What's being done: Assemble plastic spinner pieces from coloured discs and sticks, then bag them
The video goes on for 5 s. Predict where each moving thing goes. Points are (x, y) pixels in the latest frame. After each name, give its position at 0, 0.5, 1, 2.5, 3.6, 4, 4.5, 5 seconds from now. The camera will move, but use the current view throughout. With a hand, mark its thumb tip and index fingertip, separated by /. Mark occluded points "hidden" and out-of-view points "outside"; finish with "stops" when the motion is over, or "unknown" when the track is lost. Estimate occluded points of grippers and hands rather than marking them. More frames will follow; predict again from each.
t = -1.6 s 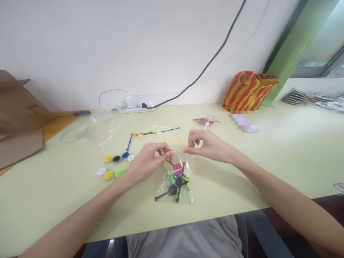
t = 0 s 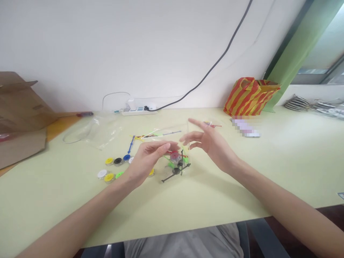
clear bag of assembled spinners: (176, 159) (176, 159) (179, 158) (182, 168) (221, 127) (217, 127) (211, 129) (211, 129)
left hand: (172, 145)/(178, 148) (168, 142)/(172, 145) (165, 144)/(168, 136) (175, 148)/(177, 154) (168, 143)/(168, 155) (168, 144)/(168, 155) (164, 142)/(165, 152) (141, 133)/(143, 133)
right hand: (199, 125)/(185, 119) (190, 135)/(186, 127) (191, 134)/(186, 129) (182, 146)/(186, 149) (225, 119)/(228, 120) (223, 121)/(224, 120) (225, 123)/(225, 117) (207, 127)/(201, 120)

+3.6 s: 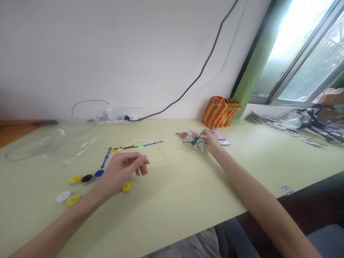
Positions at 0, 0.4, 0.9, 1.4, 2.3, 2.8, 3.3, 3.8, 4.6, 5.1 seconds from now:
empty clear plastic bag: (73, 145) (73, 145) (73, 145) (73, 145) (68, 142) (138, 149) (146, 161) (145, 156) (64, 145) (72, 145)
left hand: (149, 157)/(149, 168) (149, 158)/(149, 168) (145, 155)/(145, 166) (119, 147)/(123, 146) (83, 148)/(85, 152) (135, 145)/(135, 155) (138, 152)/(136, 160) (134, 150)/(132, 156) (73, 150)/(56, 158) (72, 153)/(66, 145)
right hand: (203, 131)/(205, 132) (201, 133)/(202, 132) (203, 134)/(203, 129) (187, 139)/(182, 132) (173, 154)/(166, 148) (164, 153)/(163, 137) (167, 152)/(166, 154) (168, 152)/(173, 156) (171, 160)/(163, 154) (167, 163)/(157, 159)

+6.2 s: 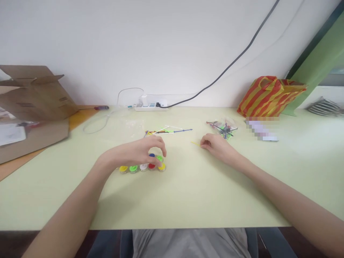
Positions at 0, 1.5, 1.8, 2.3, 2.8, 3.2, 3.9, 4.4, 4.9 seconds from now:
yellow plastic stick: (197, 143) (191, 147) (188, 155) (186, 158) (184, 158) (183, 158) (189, 157) (189, 153) (200, 141)
yellow disc: (162, 167) (186, 158) (186, 158) (187, 160) (187, 159) (187, 160) (186, 159) (189, 155) (200, 142)
left hand: (163, 163)/(163, 161) (188, 162)/(186, 159) (190, 166)/(187, 159) (190, 162)/(185, 162) (189, 163)/(186, 162) (189, 163)/(186, 163) (183, 157)/(185, 157) (172, 146)/(182, 146) (161, 158)/(158, 155)
right hand: (206, 146)/(203, 149) (194, 148)/(191, 150) (194, 151)/(190, 156) (189, 157)/(188, 161) (192, 159)/(189, 164) (192, 160)/(189, 165) (187, 163)/(185, 159) (191, 160)/(188, 156) (202, 144)/(198, 143)

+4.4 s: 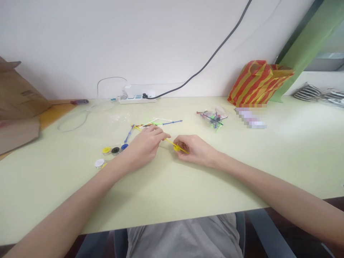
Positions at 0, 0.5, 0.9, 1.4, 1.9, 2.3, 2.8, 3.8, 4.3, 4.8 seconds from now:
yellow plastic stick: (176, 146) (187, 133) stops
yellow disc: (177, 148) (189, 134) (192, 132) stops
green disc: hidden (148, 154) (149, 153) (158, 155) (157, 155) (157, 155) (158, 154) (172, 152) stops
green plastic stick: (153, 124) (153, 124) (153, 124) (153, 124) (153, 123) (155, 123) (151, 121) (181, 133) (175, 142) (174, 147)
left hand: (159, 140)/(170, 140) (147, 154)/(145, 151) (148, 152)/(149, 153) (160, 154)/(159, 157) (159, 154)/(158, 158) (158, 154)/(158, 158) (159, 154)/(157, 158) (175, 154)/(174, 154) (174, 152)/(176, 151) (171, 148)/(164, 153)
right hand: (179, 153)/(176, 150) (191, 136)/(187, 135) (193, 135)/(190, 129) (155, 121)/(157, 122) (154, 117)/(152, 117) (153, 119)/(151, 117) (156, 119)/(153, 118) (179, 140)/(184, 137) (180, 144)/(179, 143) (176, 146)/(176, 146)

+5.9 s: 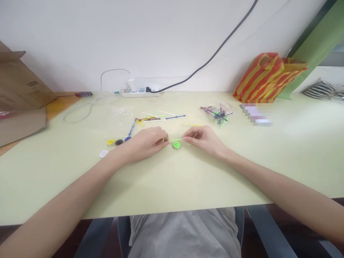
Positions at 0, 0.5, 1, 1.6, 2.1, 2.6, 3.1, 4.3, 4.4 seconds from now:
green disc: (177, 145) (177, 145) (177, 145) (177, 146) (177, 146) (176, 147) (178, 144) (196, 132) (196, 132)
green plastic stick: (176, 140) (176, 143) (177, 142) (176, 144) (176, 145) (176, 144) (179, 141) (193, 130) (193, 130)
left hand: (167, 142)/(165, 146) (169, 146)/(163, 149) (170, 145)/(163, 150) (172, 144)/(166, 151) (172, 145)/(164, 151) (171, 145)/(165, 151) (171, 141)/(174, 138) (161, 132)/(166, 130) (156, 126)/(163, 124)
right hand: (183, 139)/(184, 142) (184, 141)/(184, 144) (185, 142)/(184, 144) (181, 144)/(176, 145) (184, 147)/(177, 148) (185, 149)/(177, 150) (184, 140)/(182, 143) (204, 129)/(207, 134) (207, 127)/(209, 132)

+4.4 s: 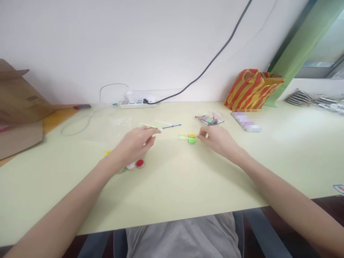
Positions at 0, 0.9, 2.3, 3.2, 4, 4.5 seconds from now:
red plastic stick: (146, 129) (146, 129) (146, 129) (144, 127) (145, 131) (139, 108)
left hand: (154, 137)/(161, 135) (143, 132)/(153, 125) (129, 123)/(137, 116) (119, 120)/(124, 112) (110, 116)/(118, 111) (137, 121)/(137, 120)
right hand: (201, 135)/(204, 140) (154, 165)/(154, 169) (149, 127)/(148, 129) (150, 126)/(149, 128) (149, 129)/(147, 130) (138, 108)/(138, 111)

